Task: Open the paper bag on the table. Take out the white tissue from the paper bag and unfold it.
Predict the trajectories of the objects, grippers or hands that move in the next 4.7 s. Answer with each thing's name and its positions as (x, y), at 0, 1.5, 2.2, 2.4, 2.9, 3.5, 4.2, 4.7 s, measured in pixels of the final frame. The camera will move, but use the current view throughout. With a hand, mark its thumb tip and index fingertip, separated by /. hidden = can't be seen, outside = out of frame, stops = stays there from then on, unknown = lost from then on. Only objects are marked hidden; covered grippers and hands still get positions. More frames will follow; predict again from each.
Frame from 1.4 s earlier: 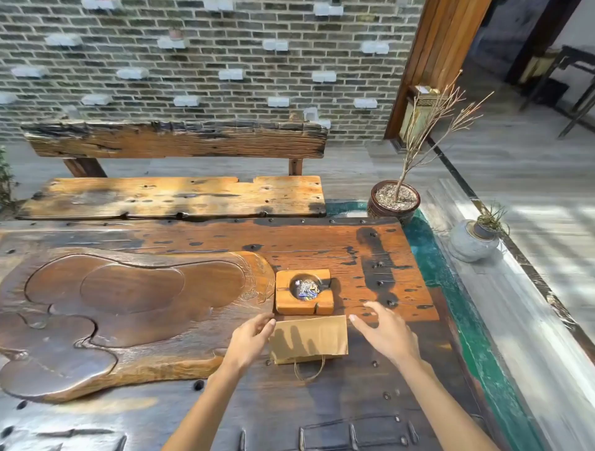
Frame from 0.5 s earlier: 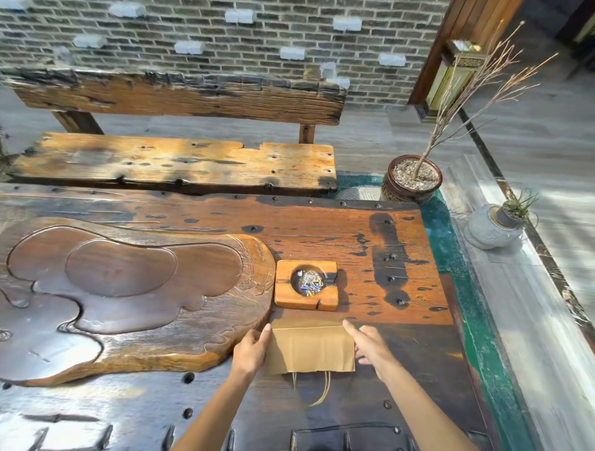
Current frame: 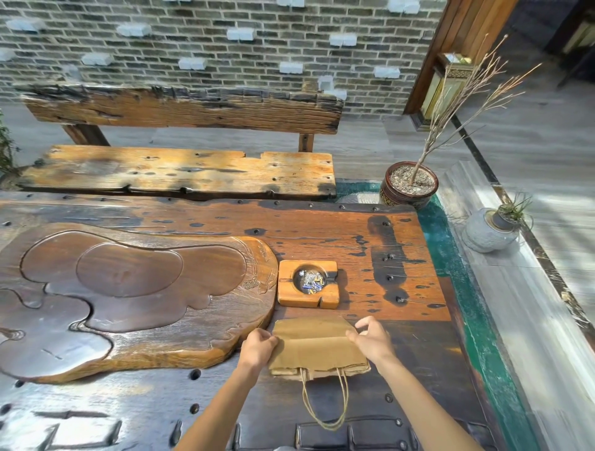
brown paper bag: (316, 349) (315, 376) (318, 379) (318, 376) (311, 379) (311, 368) (317, 361) (322, 361)
left hand: (274, 340)/(272, 343) (293, 352)/(269, 337) (279, 355)/(271, 330) (274, 359)/(269, 325) (275, 360)/(267, 331) (264, 360)/(261, 325) (264, 364)/(260, 326) (273, 362)/(271, 326)
right hand: (349, 332)/(356, 329) (352, 361)/(354, 366) (361, 340)/(358, 352) (376, 342)/(372, 361) (328, 374)/(307, 362) (335, 355)/(302, 321) (337, 387)/(311, 332) (326, 376)/(308, 378)

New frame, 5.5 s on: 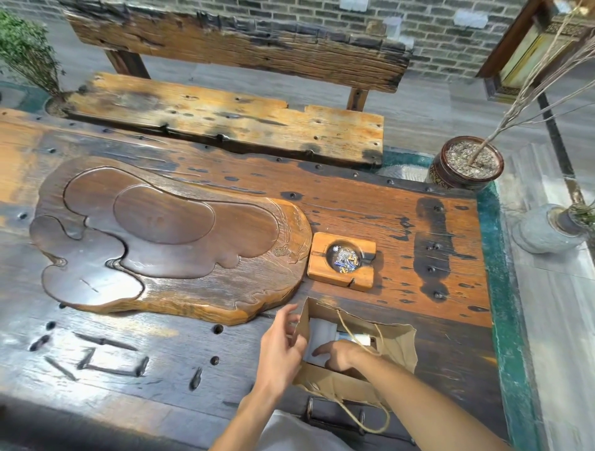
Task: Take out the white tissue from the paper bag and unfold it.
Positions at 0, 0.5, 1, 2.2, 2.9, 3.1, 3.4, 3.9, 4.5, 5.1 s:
brown paper bag: (356, 353) (357, 353) (359, 357) (366, 442) stops
white tissue: (320, 339) (320, 340) (345, 351) (367, 381) (349, 368) (351, 381) (369, 366) (364, 350) (371, 353) (360, 355)
left hand: (298, 343)/(301, 308) (300, 341)/(303, 308) (307, 343)/(313, 313) (365, 337)/(364, 321) (328, 326)/(337, 294) (330, 311)/(342, 289) (342, 306)/(356, 274) (322, 277)/(336, 279) (296, 274)/(328, 302) (300, 277)/(316, 303)
right hand: (332, 360)/(315, 352) (333, 363)/(333, 363) (355, 344)/(347, 345) (447, 320)/(437, 283) (365, 331)/(370, 293) (357, 330)/(358, 291) (379, 311)/(378, 280) (410, 302)/(405, 282) (434, 298)/(413, 310) (405, 291)/(407, 274)

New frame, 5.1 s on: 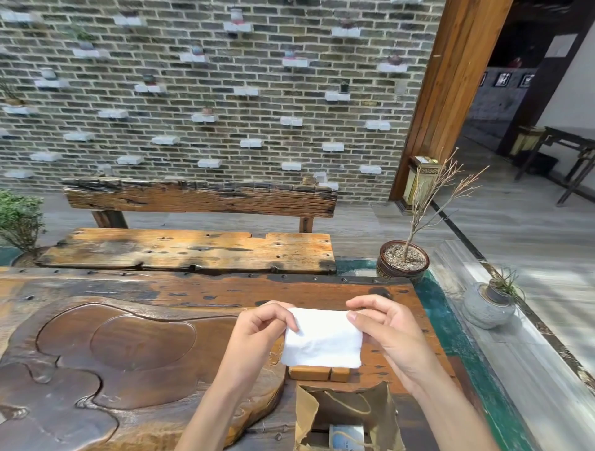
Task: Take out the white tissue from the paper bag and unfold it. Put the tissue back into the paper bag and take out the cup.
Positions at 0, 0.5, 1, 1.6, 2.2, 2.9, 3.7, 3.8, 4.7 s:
white tissue: (323, 338) (330, 333) (324, 329) (324, 339) (328, 330) (334, 347) (363, 371) (375, 375) (376, 416)
left hand: (284, 324)/(297, 335) (310, 314)/(311, 317) (300, 298)/(306, 312) (326, 297)/(324, 308) (314, 306)/(320, 315) (314, 314)/(322, 329) (297, 349)/(304, 367) (303, 366)/(306, 382) (300, 424)/(317, 380)
right hand: (347, 316)/(346, 307) (349, 310)/(350, 296) (337, 297)/(330, 311) (335, 308)/(329, 312) (341, 319)/(338, 330) (351, 315)/(327, 322) (362, 356)/(346, 350) (373, 363)/(356, 356) (374, 415)/(371, 415)

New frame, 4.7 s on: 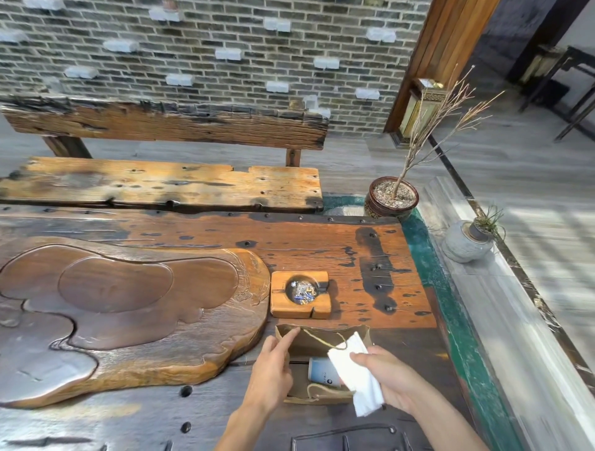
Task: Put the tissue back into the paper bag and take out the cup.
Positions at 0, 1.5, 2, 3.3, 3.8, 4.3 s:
brown paper bag: (321, 367) (317, 351) (320, 354) (322, 357) (323, 359) (325, 362)
white tissue: (356, 374) (295, 385) (293, 379) (305, 376) stops
left hand: (279, 370)/(298, 328) (271, 369)/(282, 320) stops
right hand: (354, 360)/(350, 361) (288, 362)/(283, 377) (294, 357)/(288, 363) (334, 370)/(335, 381) (345, 373)/(339, 369) (347, 380)/(344, 370)

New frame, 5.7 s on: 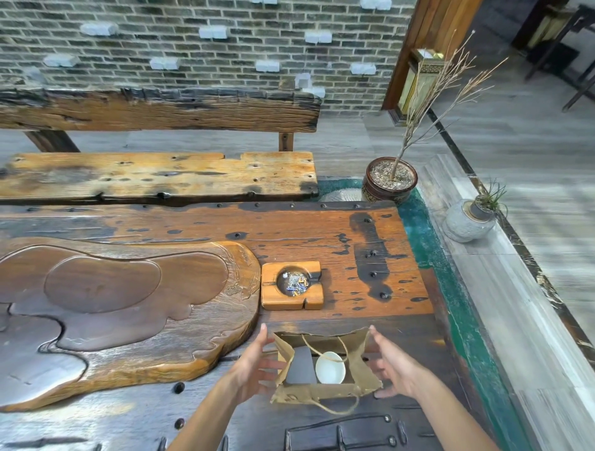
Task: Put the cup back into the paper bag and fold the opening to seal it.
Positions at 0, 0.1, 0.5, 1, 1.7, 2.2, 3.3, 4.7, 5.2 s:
brown paper bag: (325, 368) (324, 369) (322, 383) (317, 376) (322, 374) (321, 356) (336, 191) hidden hidden
left hand: (265, 326)/(281, 343) (277, 337)/(286, 353) (276, 376)/(282, 364) (305, 367)/(311, 355) (293, 379)/(297, 371) (285, 348)/(271, 360) (228, 146)/(225, 144) unknown
right hand: (370, 328)/(364, 351) (358, 330)/(360, 350) (359, 378)/(357, 363) (317, 367)/(314, 357) (351, 378)/(345, 362) (358, 342)/(361, 340) (441, 142)/(450, 119) unknown

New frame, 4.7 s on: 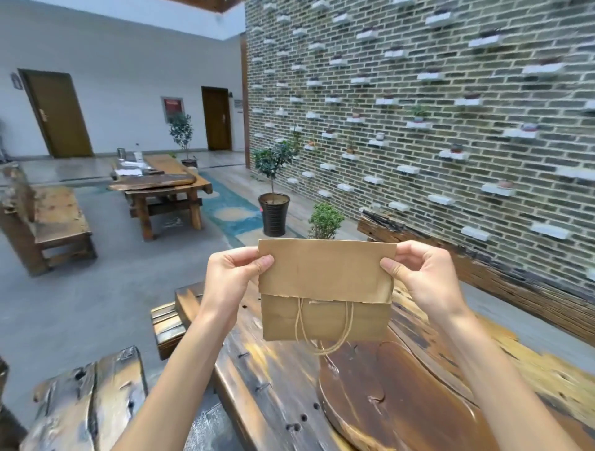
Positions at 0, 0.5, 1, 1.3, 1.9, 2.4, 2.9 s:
brown paper bag: (325, 289) (263, 238) (255, 228) (256, 234) (255, 269) (262, 283) (260, 283)
left hand: (273, 259)/(276, 247) (229, 220)/(231, 211) (234, 215)/(237, 211) (243, 222)/(246, 220) (249, 261)/(241, 256) (253, 275)/(255, 273) (252, 278)/(256, 274)
right hand: (381, 264)/(382, 256) (298, 222)/(296, 217) (282, 222)/(283, 219) (279, 235)/(280, 230) (268, 279)/(273, 278) (274, 292)/(278, 292) (272, 290)/(278, 289)

